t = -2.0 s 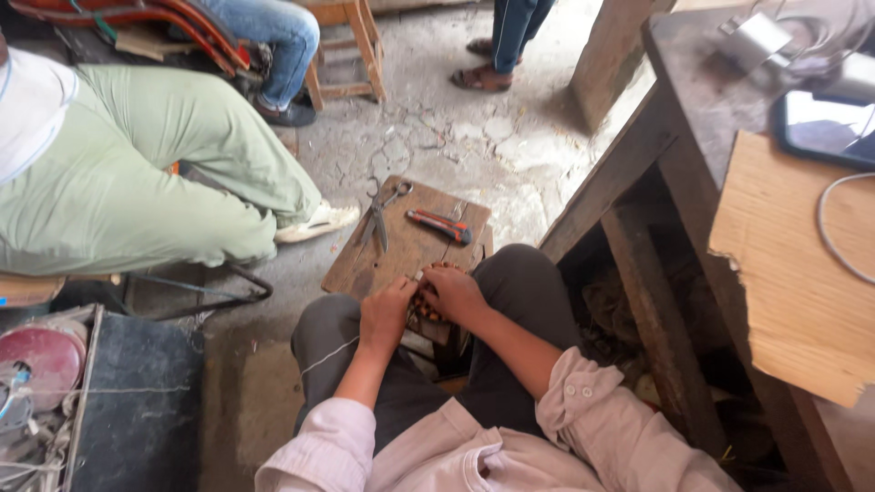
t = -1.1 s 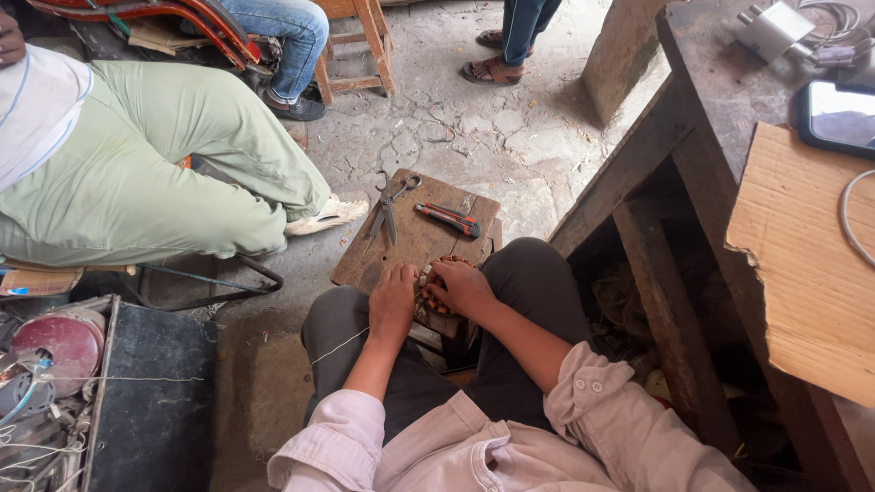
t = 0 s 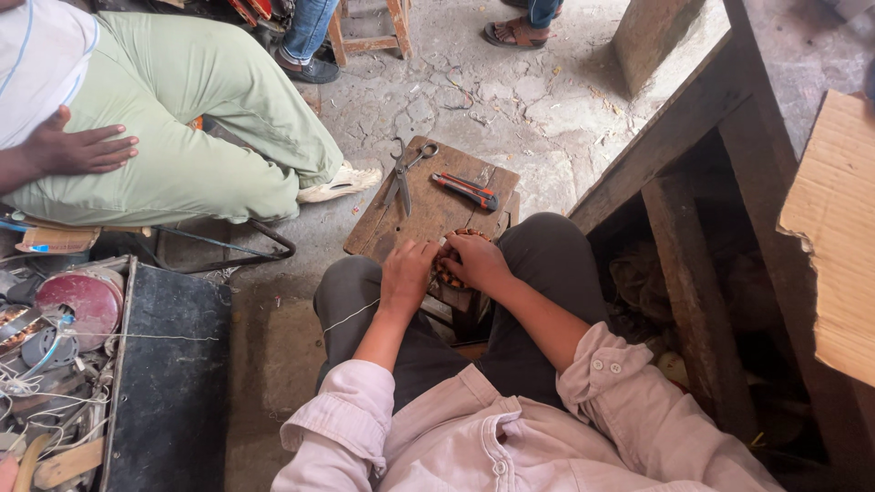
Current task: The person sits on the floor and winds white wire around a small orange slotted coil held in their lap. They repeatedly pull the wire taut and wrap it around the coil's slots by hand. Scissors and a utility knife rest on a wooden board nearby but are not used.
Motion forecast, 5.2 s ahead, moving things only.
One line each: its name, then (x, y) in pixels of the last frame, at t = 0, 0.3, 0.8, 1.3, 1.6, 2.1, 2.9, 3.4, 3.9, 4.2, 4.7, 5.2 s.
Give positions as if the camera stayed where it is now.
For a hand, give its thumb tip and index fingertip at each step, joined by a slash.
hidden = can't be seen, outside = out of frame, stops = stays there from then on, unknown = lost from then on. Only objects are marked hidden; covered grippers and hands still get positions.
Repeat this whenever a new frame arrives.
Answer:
left hand: (428, 259)/(434, 248) (436, 258)/(431, 249) (429, 254)/(428, 249) (431, 256)/(429, 251) (432, 253)/(427, 249) (425, 251)/(421, 245) (426, 257)/(432, 247) (428, 252)/(429, 247) (432, 253)/(429, 238) (429, 247)/(426, 232) (432, 245)/(427, 240) (437, 246)/(434, 238)
right hand: (445, 262)/(450, 253) (447, 262)/(450, 253) (441, 259)/(446, 252) (438, 260)/(447, 257) (438, 259)/(445, 257) (431, 251)/(441, 250) (443, 247)/(447, 244) (436, 256)/(445, 254) (434, 250)/(440, 245) (438, 259)/(443, 253) (437, 242)/(440, 234) (444, 231)/(443, 235)

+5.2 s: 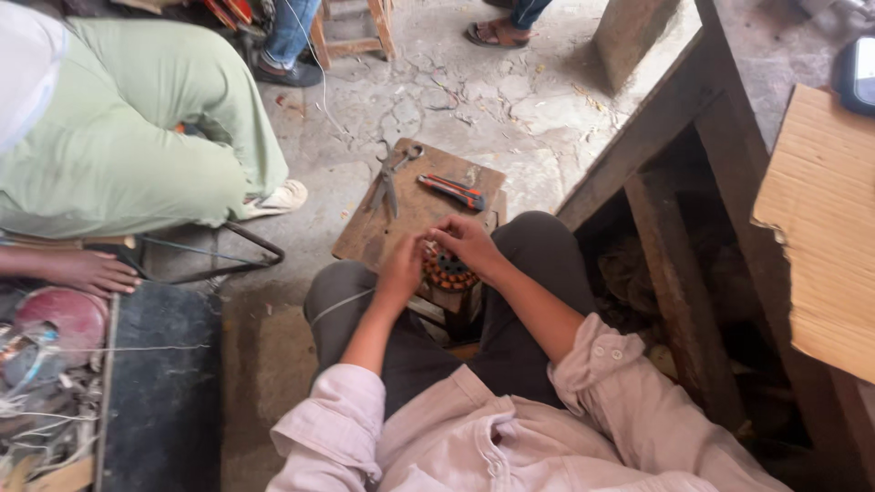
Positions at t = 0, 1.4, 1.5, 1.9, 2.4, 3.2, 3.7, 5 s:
orange slotted copper coil: (450, 265) (416, 257) (416, 257) (416, 257) (416, 257) (438, 262) (437, 256) (435, 250)
thin white wire: (342, 302) (410, 263) (395, 255) (263, 281) (343, 232) (374, 255) (377, 252) (353, 250)
right hand: (438, 232)/(437, 236) (443, 193)/(417, 185) (418, 207)/(396, 202) (367, 236)/(368, 256) (482, 185)/(471, 197) (404, 246)/(401, 257) (402, 251)/(400, 261) (461, 188)/(456, 204)

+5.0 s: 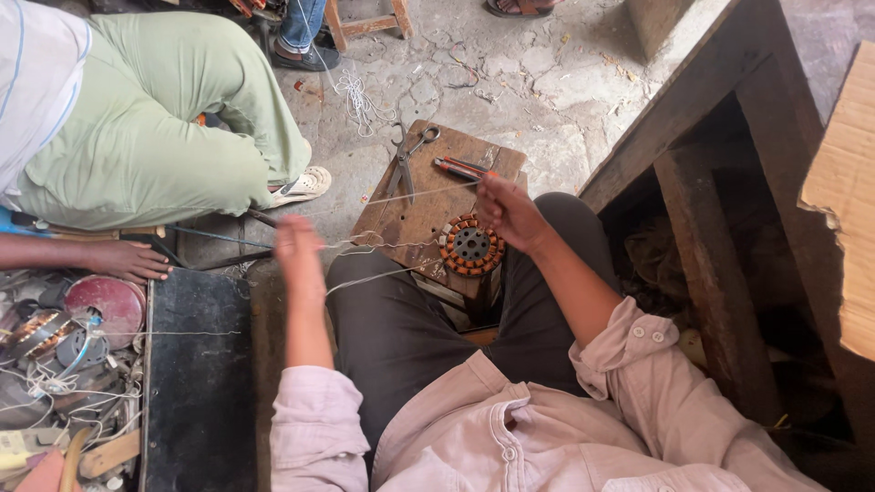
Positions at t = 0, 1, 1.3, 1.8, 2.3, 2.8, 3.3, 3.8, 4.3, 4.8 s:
orange slotted copper coil: (470, 245) (470, 245) (457, 249) (453, 256) (455, 253) (457, 253) (460, 248) (460, 244) stops
thin white wire: (380, 245) (367, 244) (383, 245) (427, 249) (429, 254) (423, 259) (373, 252) (380, 254) (369, 235) (371, 242)
left hand: (298, 221)/(304, 224) (208, 260)/(205, 253) (247, 245)/(185, 261) (425, 254)/(420, 252) (430, 266)/(423, 267) (416, 259)/(408, 259) (312, 230)/(309, 227) (337, 228)/(328, 216) (320, 216)/(313, 209) (302, 239)/(288, 230)
right hand: (491, 178)/(486, 195) (448, 204)/(445, 173) (440, 249)/(440, 236) (437, 255)/(440, 241) (452, 286)/(440, 252) (441, 264)/(445, 255) (440, 258)/(447, 253) (436, 250)/(441, 244) stops

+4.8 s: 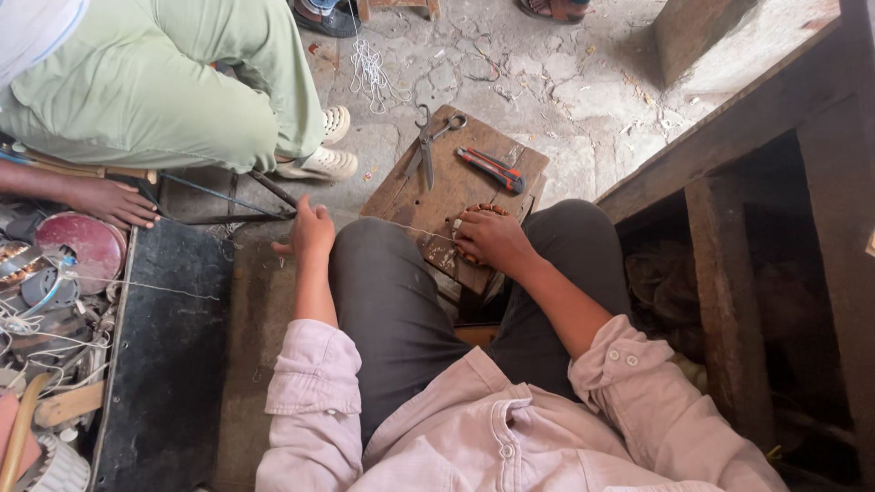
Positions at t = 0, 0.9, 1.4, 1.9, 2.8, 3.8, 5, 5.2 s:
thin white wire: (390, 223) (450, 226) (451, 228) (449, 229) (434, 219) (403, 201) (396, 206) (442, 224)
left hand: (321, 209)/(307, 198) (450, 247)/(450, 222) (447, 225)/(443, 220) (438, 235)/(438, 225) (425, 226)/(420, 210) (449, 231)/(447, 214) (451, 228)/(454, 201) (436, 200)/(446, 195)
right hand: (459, 243)/(463, 236) (453, 235)/(463, 237) (460, 237)/(463, 226) (459, 233)/(461, 219) (462, 233)/(464, 225) (458, 223)/(462, 218) (465, 206)/(458, 205) (473, 200)/(466, 185)

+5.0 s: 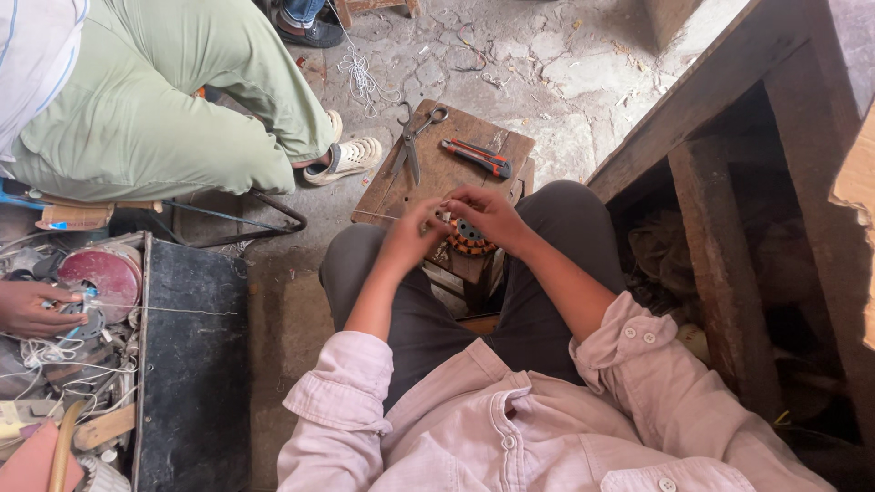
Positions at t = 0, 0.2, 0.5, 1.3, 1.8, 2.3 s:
thin white wire: (383, 216) (431, 227) (377, 212) (421, 220) (399, 216) (387, 215)
left hand: (442, 230)/(442, 203) (424, 205)/(432, 198) (290, 188)/(298, 180) (396, 206)/(390, 205) (333, 206)/(317, 192) (460, 238)/(445, 194)
right hand: (451, 207)/(445, 207) (458, 201)/(451, 186) (443, 231)/(441, 221) (476, 184)/(471, 187) (449, 211)/(442, 213) (451, 193)/(442, 190)

